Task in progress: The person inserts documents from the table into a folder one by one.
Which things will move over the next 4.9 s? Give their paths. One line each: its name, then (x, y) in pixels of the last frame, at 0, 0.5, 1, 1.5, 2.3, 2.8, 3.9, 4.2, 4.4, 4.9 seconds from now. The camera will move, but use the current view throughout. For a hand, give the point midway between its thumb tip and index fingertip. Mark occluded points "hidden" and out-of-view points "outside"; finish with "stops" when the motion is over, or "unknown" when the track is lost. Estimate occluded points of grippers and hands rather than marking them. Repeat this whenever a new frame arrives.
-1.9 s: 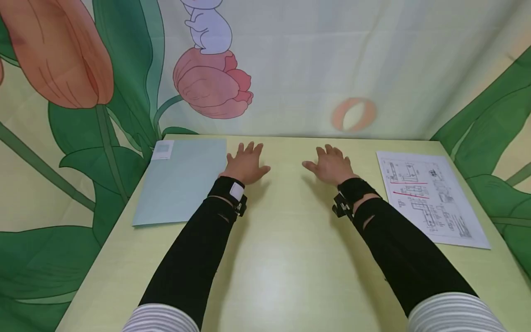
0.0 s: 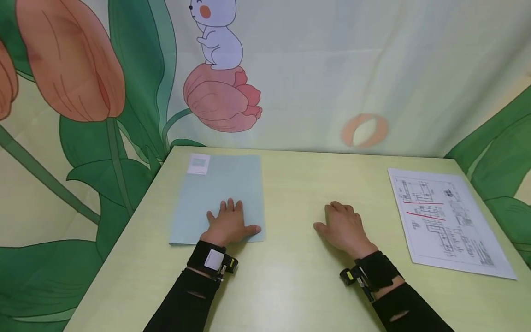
light blue folder: (220, 197) (267, 205) (281, 206) (286, 206) (294, 207) (292, 200) (259, 199) (260, 200) (260, 201) (270, 207)
left hand: (249, 212) (292, 229) (260, 202) (264, 227) (280, 237) (299, 231) (182, 188) (186, 193) (204, 200) (243, 217)
right hand: (318, 215) (320, 216) (322, 219) (325, 215) (333, 210) (332, 193) (310, 232) unknown

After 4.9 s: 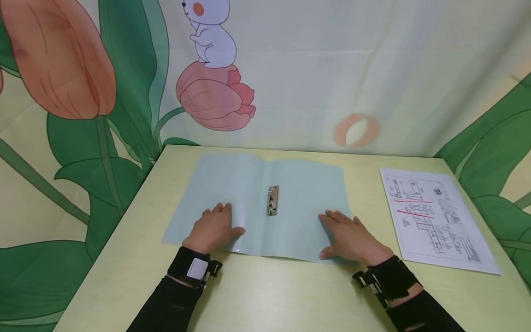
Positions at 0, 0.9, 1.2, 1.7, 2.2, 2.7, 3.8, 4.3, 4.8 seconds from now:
light blue folder: (264, 207) (277, 216) stops
left hand: (236, 217) (274, 222) (276, 223) unknown
right hand: (317, 232) (297, 217) (297, 221) (295, 221) (290, 213) (290, 213) (288, 209) (287, 190) (290, 186)

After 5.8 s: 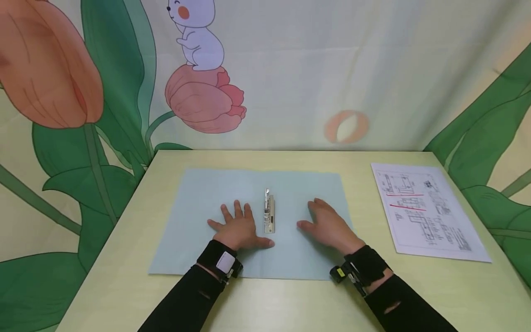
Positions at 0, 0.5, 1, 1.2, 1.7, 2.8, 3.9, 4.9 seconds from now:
light blue folder: (259, 223) (251, 222) stops
drawing sheet with red lines: (426, 210) (425, 210) (406, 205) (396, 204) (390, 201) (390, 201) (386, 202) (392, 199)
stack of printed drawings: (427, 212) (427, 212) (408, 207) (401, 206) (397, 206) (395, 204) (395, 205) (390, 205)
right hand: (303, 210) (365, 216) (354, 214) (348, 212) (378, 217) (401, 223) (417, 225) (423, 221)

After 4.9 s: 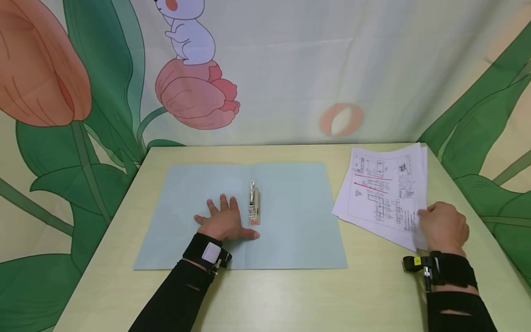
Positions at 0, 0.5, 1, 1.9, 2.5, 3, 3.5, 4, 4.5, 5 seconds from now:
drawing sheet with red lines: (387, 191) (393, 189) (383, 171) (298, 210) (295, 211) stops
right hand: (417, 212) (425, 210) (402, 200) (331, 230) (329, 232) (327, 235) (323, 233) (326, 227) (325, 223) (326, 220)

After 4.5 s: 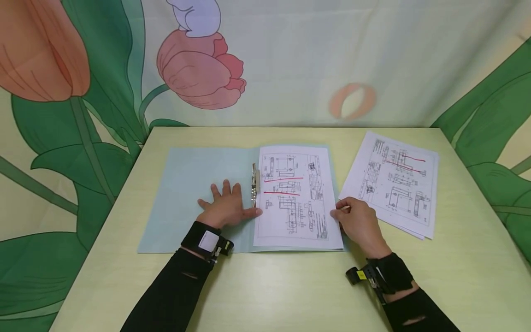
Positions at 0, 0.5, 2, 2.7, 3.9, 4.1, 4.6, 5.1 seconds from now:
drawing sheet with red lines: (392, 183) (392, 183) (392, 183) (392, 183) (408, 181) (413, 179) (415, 154) (304, 173)
left hand: (248, 195) (247, 201) (269, 235) stops
right hand: (332, 209) (333, 206) (334, 208) (361, 202) (441, 213) (445, 210) (438, 192) (342, 205)

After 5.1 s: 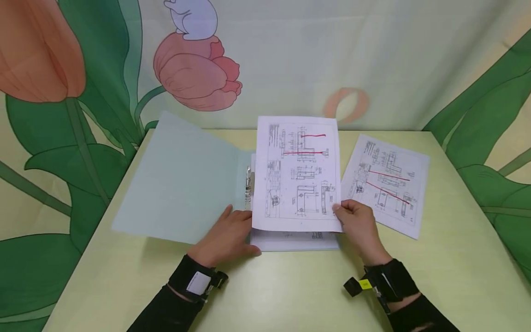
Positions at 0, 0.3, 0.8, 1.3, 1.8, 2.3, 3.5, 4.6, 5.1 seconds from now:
drawing sheet with red lines: (297, 173) (296, 186) (296, 185) (298, 190) (292, 193) (290, 194) (293, 199) stops
drawing sheet with red lines: (387, 183) (387, 183) (387, 183) (387, 183) (387, 183) (387, 183) (390, 180) (395, 177) (400, 176)
left hand: (261, 233) (259, 233) (256, 232) (255, 230) (254, 224) (257, 231) (262, 235) stops
right hand: (333, 205) (329, 211) (328, 209) (332, 215) (328, 215) (326, 215) (404, 209) (416, 207) (424, 199)

